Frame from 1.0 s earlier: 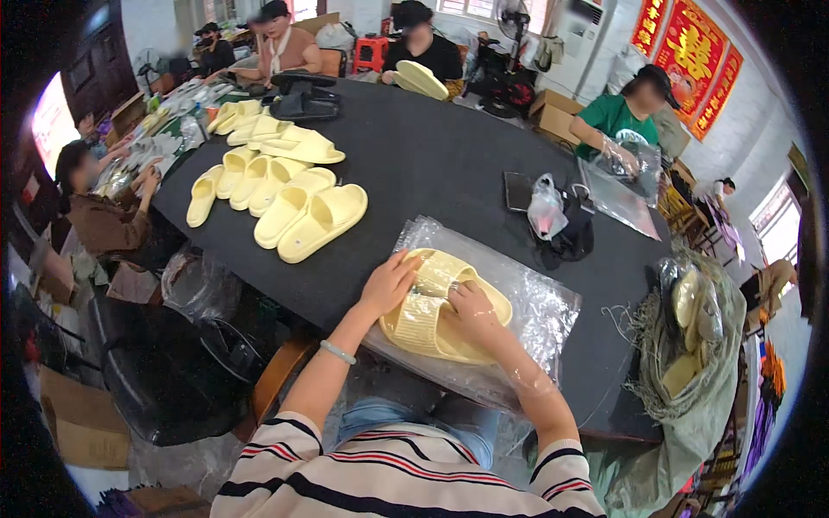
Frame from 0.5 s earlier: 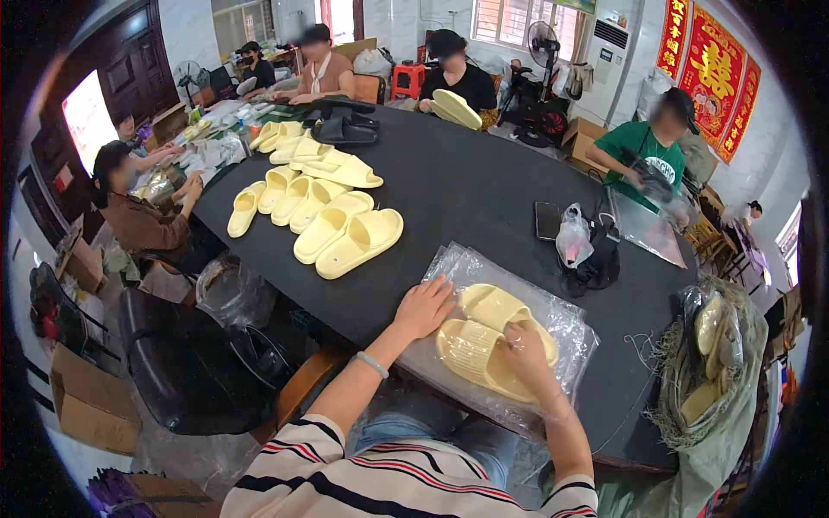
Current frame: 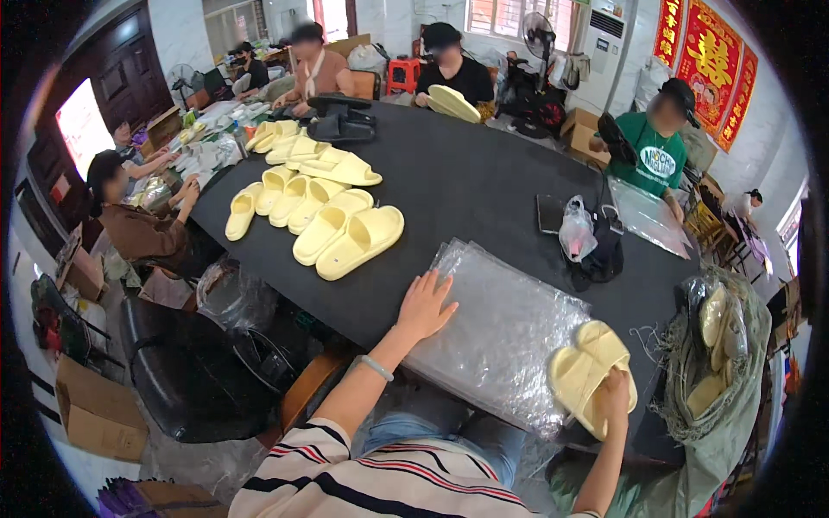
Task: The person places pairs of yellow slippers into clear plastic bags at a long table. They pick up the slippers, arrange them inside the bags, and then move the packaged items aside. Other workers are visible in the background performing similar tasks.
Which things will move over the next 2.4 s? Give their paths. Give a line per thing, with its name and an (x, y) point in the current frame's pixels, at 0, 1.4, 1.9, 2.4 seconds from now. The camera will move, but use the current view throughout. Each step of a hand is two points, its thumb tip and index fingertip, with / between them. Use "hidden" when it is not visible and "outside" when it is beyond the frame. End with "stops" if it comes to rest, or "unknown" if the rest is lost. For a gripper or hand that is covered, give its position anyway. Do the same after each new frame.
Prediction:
pair of yellow slippers: (592, 377) (501, 329) (496, 320) (335, 184)
left hand: (455, 305)/(449, 276) (457, 296)/(457, 278) (514, 323)/(504, 308) (332, 183)/(335, 179)
right hand: (606, 384)/(606, 370) (569, 332)/(567, 323) (553, 346)/(547, 338) (551, 345)/(548, 338)

